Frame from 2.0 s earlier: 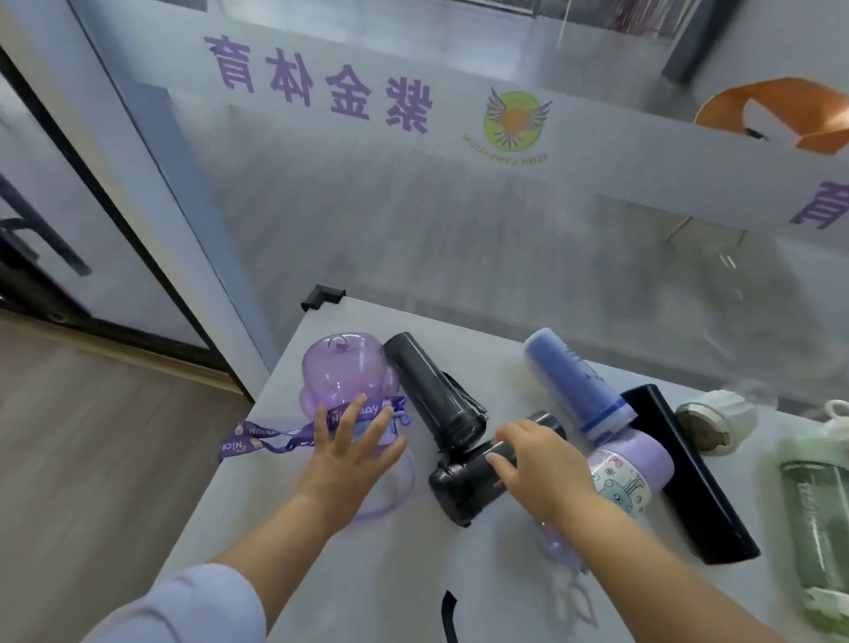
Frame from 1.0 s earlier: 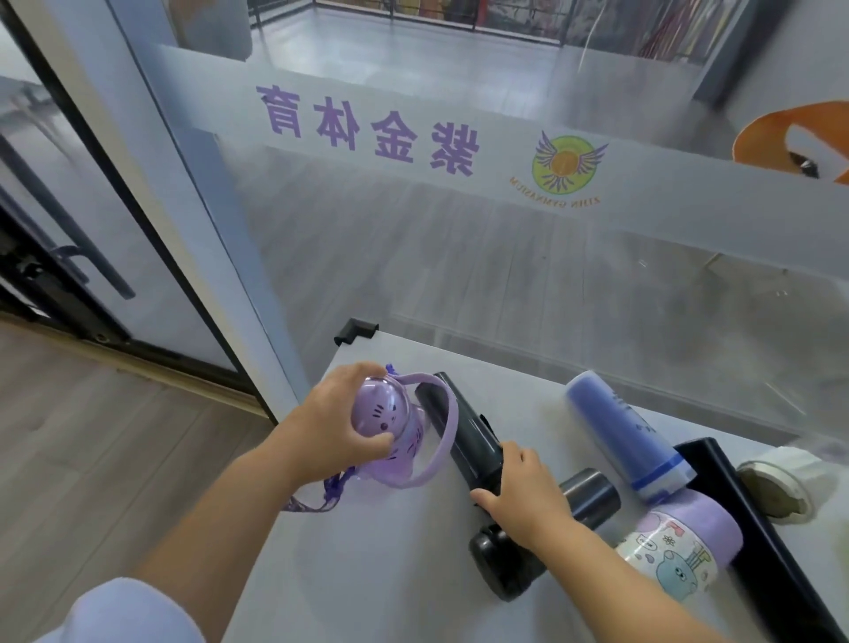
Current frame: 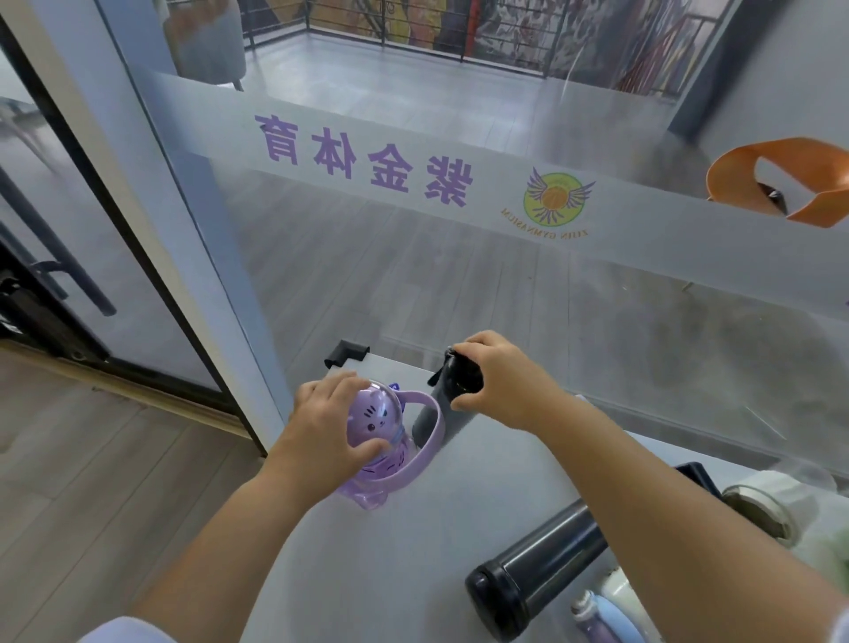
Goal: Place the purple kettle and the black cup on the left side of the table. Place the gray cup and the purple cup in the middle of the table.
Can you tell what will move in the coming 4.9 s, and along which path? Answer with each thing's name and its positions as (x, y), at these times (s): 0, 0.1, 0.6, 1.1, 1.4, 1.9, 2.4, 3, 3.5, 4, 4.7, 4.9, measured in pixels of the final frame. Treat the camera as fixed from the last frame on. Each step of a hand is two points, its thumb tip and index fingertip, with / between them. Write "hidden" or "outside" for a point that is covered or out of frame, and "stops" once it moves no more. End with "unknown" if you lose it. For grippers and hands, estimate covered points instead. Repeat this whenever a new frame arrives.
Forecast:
purple kettle with strap: (378, 444) (379, 444) (377, 442) (376, 443) (377, 441) (377, 443) (355, 433) stops
black cup with wrist strap: (447, 398) (444, 399) (444, 408) (446, 413) (459, 405) (465, 402) (465, 393) stops
gray cup with black lid: (541, 567) (541, 567) (541, 567) (541, 567) (541, 567) (541, 567) (541, 567) (551, 553) (537, 516) (549, 522) (557, 537) (558, 539)
purple cartoon bottle: (624, 610) (624, 610) (624, 610) (624, 610) (624, 610) (624, 610) (624, 610) (675, 601) (657, 588) (715, 580) (723, 626) (706, 614)
left hand: (389, 443)/(373, 380) (388, 444)/(372, 382) (383, 444)/(369, 390) (377, 442)/(375, 394) (372, 441)/(372, 395) (401, 458)/(397, 436) (530, 592)/(524, 531) (525, 612)/(512, 532) (539, 549)/(540, 460) (562, 537)/(565, 462) (572, 565)/(573, 484) (580, 564)/(575, 484)
right hand: (452, 400)/(453, 347) (446, 402)/(435, 346) (451, 414)/(431, 354) (446, 412)/(436, 368) (465, 413)/(451, 359) (496, 388)/(490, 355) (637, 582)/(628, 541) outside/(591, 584) outside/(603, 598) (665, 596)/(701, 531) outside/(737, 592) outside/(736, 601)

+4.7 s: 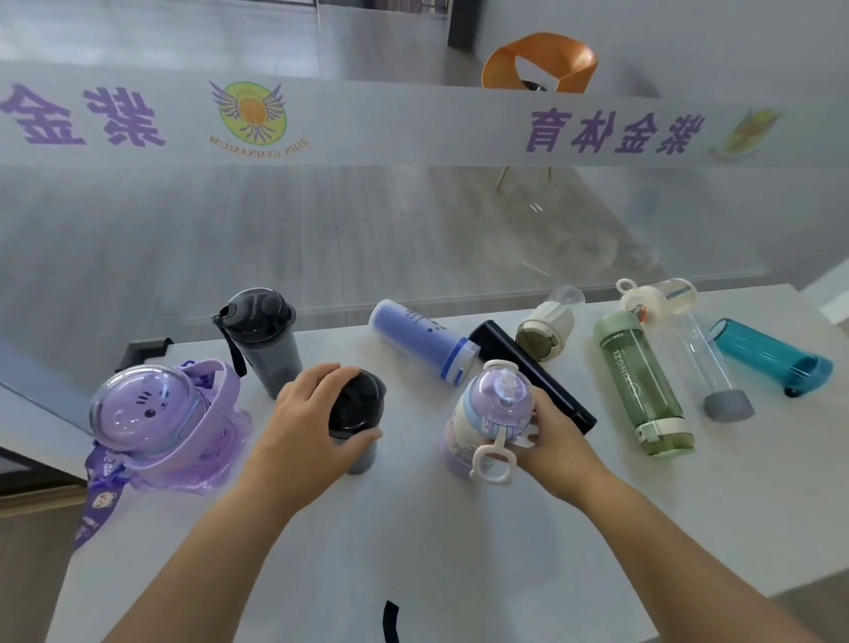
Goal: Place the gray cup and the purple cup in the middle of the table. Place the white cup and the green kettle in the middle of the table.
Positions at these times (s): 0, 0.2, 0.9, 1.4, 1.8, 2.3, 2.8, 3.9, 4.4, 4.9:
gray cup with black lid: (356, 419) (354, 419) (380, 420) stops
lavender-blue bottle with blue ring: (424, 341) (424, 341) (424, 341) (415, 343) (416, 344) (431, 307) (416, 321) (408, 320) stops
tall black thermos: (533, 375) (533, 375) (533, 375) (518, 383) (543, 358) (547, 315) (524, 315) stops
left hand: (376, 434)/(359, 371) (377, 429)/(358, 369) (445, 334)/(439, 314) (448, 371)/(475, 349) (455, 372)/(474, 336) (452, 318)/(432, 260) (430, 317)/(403, 264) (626, 327)/(598, 299) (633, 395)/(607, 373) (602, 376)/(572, 321)
right hand: (482, 450)/(495, 392) (495, 448)/(506, 400) (558, 405)/(563, 380) (542, 434)/(559, 413) (570, 392)/(577, 373) (542, 316)/(562, 269) (522, 314)/(531, 255) (673, 389)/(673, 368) (700, 419)/(700, 402) (653, 423)/(669, 383)

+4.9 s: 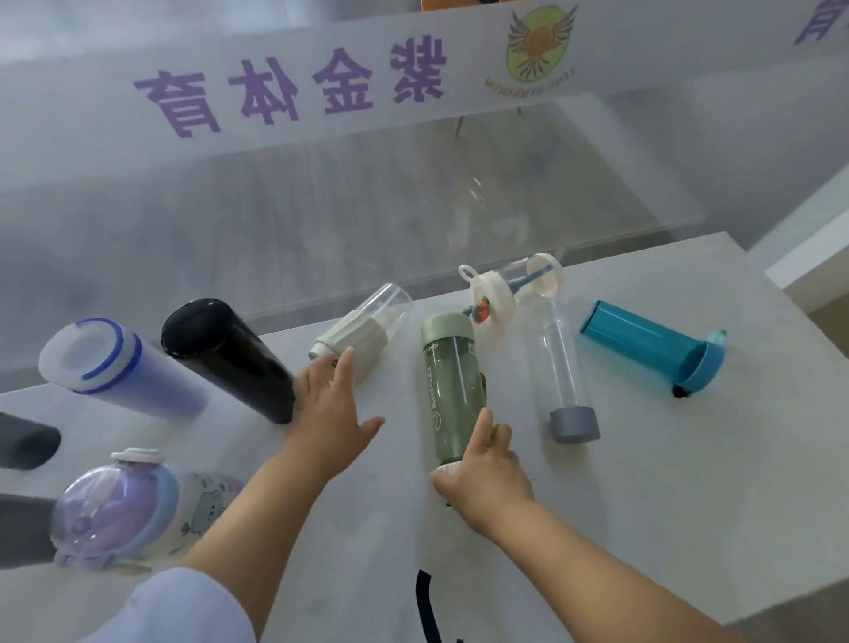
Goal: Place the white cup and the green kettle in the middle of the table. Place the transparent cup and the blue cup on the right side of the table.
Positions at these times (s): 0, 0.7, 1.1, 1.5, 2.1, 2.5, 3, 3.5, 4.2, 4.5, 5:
white cup with clear base: (359, 333) (380, 356) (366, 393) (356, 424) (362, 426) (363, 426) (360, 432) stops
green bottle: (455, 395) (484, 388) (494, 380) (498, 344) (504, 360) stops
transparent bottle with gray cap: (562, 374) (562, 374) (562, 374) (562, 374) (562, 374) (562, 374) (562, 374) (562, 374) (572, 370) (566, 369) (617, 352)
teal blue bottle: (653, 346) (653, 346) (653, 346) (653, 346) (653, 346) (653, 346) (653, 346) (653, 346) (653, 346) (651, 343) (722, 323)
left hand: (382, 413)/(343, 345) (386, 402)/(356, 365) (376, 416)/(334, 357) (371, 440)/(347, 372) (384, 441)/(351, 378) (382, 442)/(350, 380) (387, 478)/(375, 443) (518, 547)/(505, 510) (640, 420)/(577, 371) (621, 416)/(571, 374) (665, 371)/(628, 342)
right hand: (449, 466)/(488, 406) (492, 470)/(529, 392) (513, 448)/(541, 391) (501, 359)/(532, 304) (490, 365)/(490, 293) (483, 365)/(487, 290) (569, 381)/(582, 314) (710, 541)/(720, 484) (721, 384)/(728, 335) (683, 381)/(691, 347) (753, 346)/(757, 305)

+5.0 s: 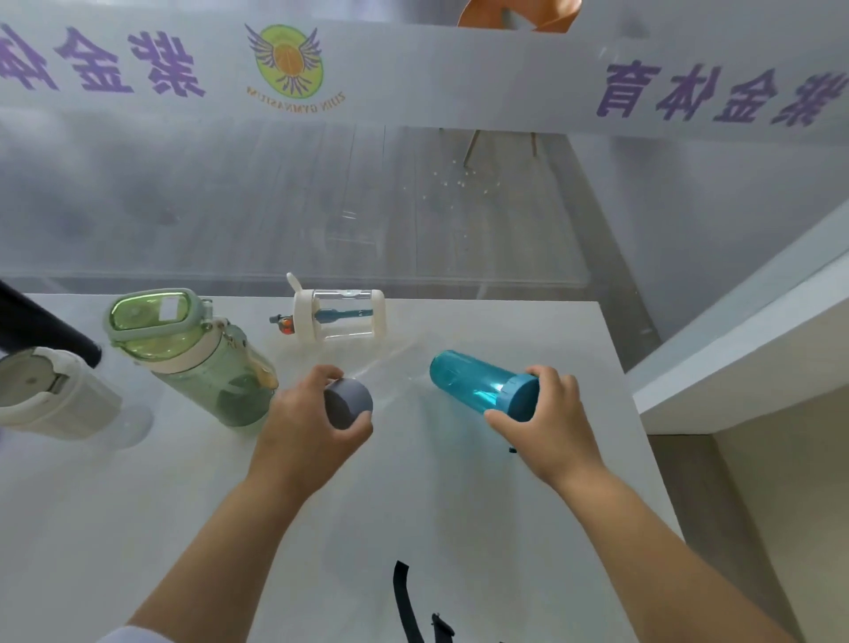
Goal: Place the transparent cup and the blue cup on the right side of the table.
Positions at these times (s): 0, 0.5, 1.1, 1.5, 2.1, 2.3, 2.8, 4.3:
transparent bottle with gray cap: (369, 387) (393, 380) (394, 386) (401, 386) stops
teal blue bottle: (484, 384) (521, 392) (516, 394) (517, 393) stops
clear straw cup with cream lid: (337, 314) (337, 314) (337, 314) (337, 314) (348, 384) (352, 386) (369, 356) (368, 335)
left hand: (368, 414)/(344, 376) (413, 400)/(397, 337) (420, 418)/(400, 339) (417, 429)/(394, 336) (314, 386)/(342, 336) (314, 387)/(343, 338) (359, 376)/(360, 316) (391, 320)/(382, 289)
right hand: (487, 414)/(520, 374) (507, 396)/(534, 338) (496, 401)/(520, 331) (498, 392)/(523, 323) (485, 344)/(496, 301) (481, 340)/(493, 301) (476, 332)/(487, 298) (492, 325)/(504, 290)

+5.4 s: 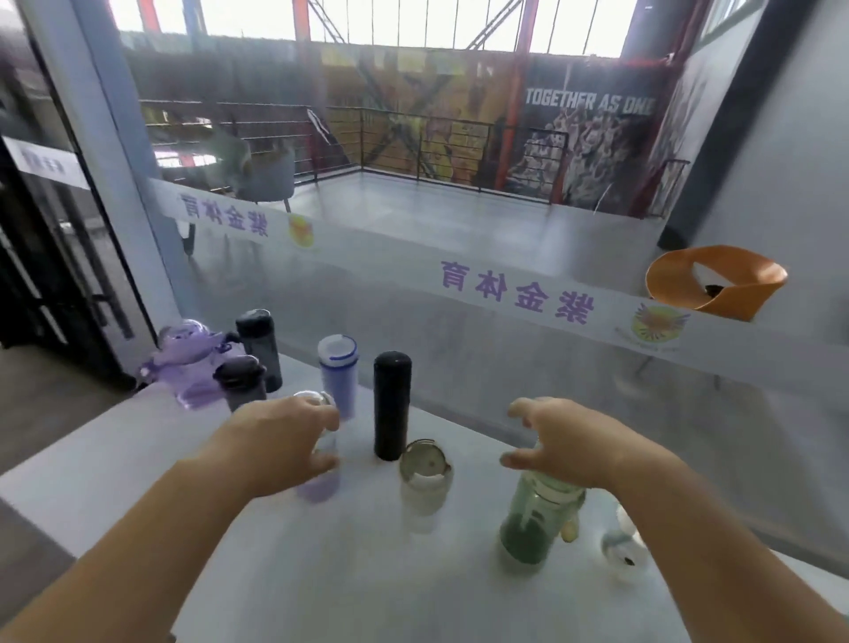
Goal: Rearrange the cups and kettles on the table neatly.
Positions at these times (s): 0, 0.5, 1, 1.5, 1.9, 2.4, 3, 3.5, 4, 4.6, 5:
purple kettle with strap: (190, 362) (190, 362) (190, 362) (190, 362) (196, 353) (205, 347) (241, 327) stops
black cup with wrist strap: (260, 347) (260, 347) (260, 347) (260, 347) (254, 345) (272, 350) (284, 339) (281, 337) stops
left hand: (351, 454)/(349, 422) (155, 444)/(159, 414) (139, 352)/(138, 341) (181, 331)/(177, 314) (183, 340)/(201, 314) (197, 332)/(227, 308) (235, 313)/(254, 289) (236, 315)/(254, 291) (235, 313)/(253, 290) (233, 320)/(246, 313) (238, 376)/(267, 357)
right hand: (498, 454)/(506, 405) (286, 437)/(304, 389) (247, 329)/(264, 304) (239, 318)/(256, 305) (235, 328)/(246, 295) (253, 328)/(275, 316) (264, 315)/(287, 310) (257, 311)/(287, 307) (253, 309)/(284, 308) (283, 315)/(304, 315) (305, 341)/(327, 339)

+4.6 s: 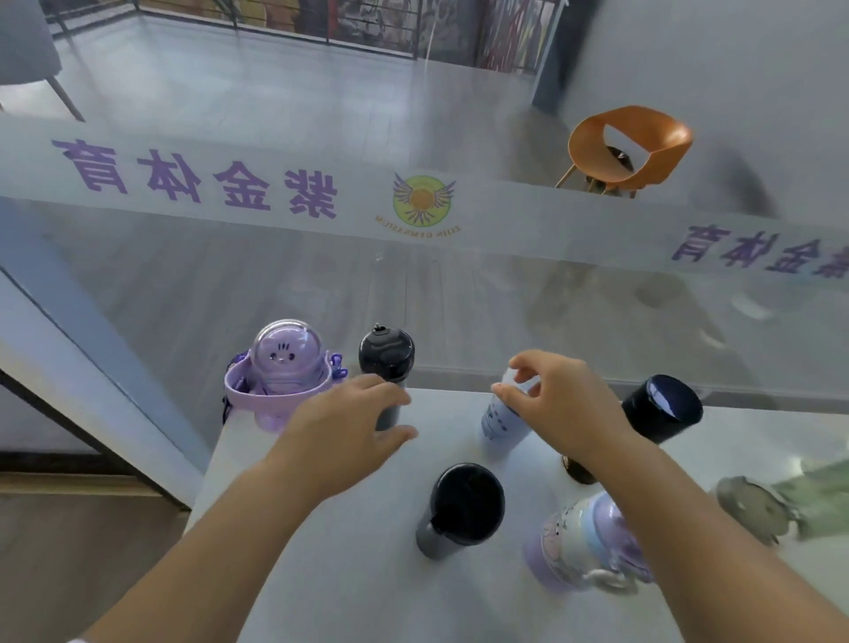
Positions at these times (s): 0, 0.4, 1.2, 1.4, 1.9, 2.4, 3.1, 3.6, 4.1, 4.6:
gray cup with black lid: (460, 510) (463, 513) (457, 447) (459, 436) (457, 382) (458, 392) (465, 396) (457, 389) stops
purple cartoon bottle: (590, 544) (590, 544) (590, 544) (590, 544) (590, 544) (590, 544) (590, 544) (590, 544) (576, 530) (569, 516)
lavender-blue bottle with blue ring: (507, 416) (507, 416) (521, 403) (534, 404) (530, 394) (528, 391) (537, 391) stops
left hand: (417, 423)/(410, 394) (509, 526)/(495, 457) (490, 444)/(496, 391) (492, 435)/(497, 383) (487, 371)/(479, 329) (489, 379)/(484, 336) (517, 376)/(508, 354) (651, 480)/(632, 441) (699, 562)/(653, 482) (666, 538)/(638, 458)
right hand: (493, 380)/(507, 363) (558, 414)/(566, 394) (523, 397)/(526, 354) (538, 397)/(538, 357) (535, 386)/(534, 344) (535, 385)/(533, 348) (602, 370)/(601, 339) (763, 481)/(756, 448) (741, 450)/(726, 404) (657, 425)/(641, 366)

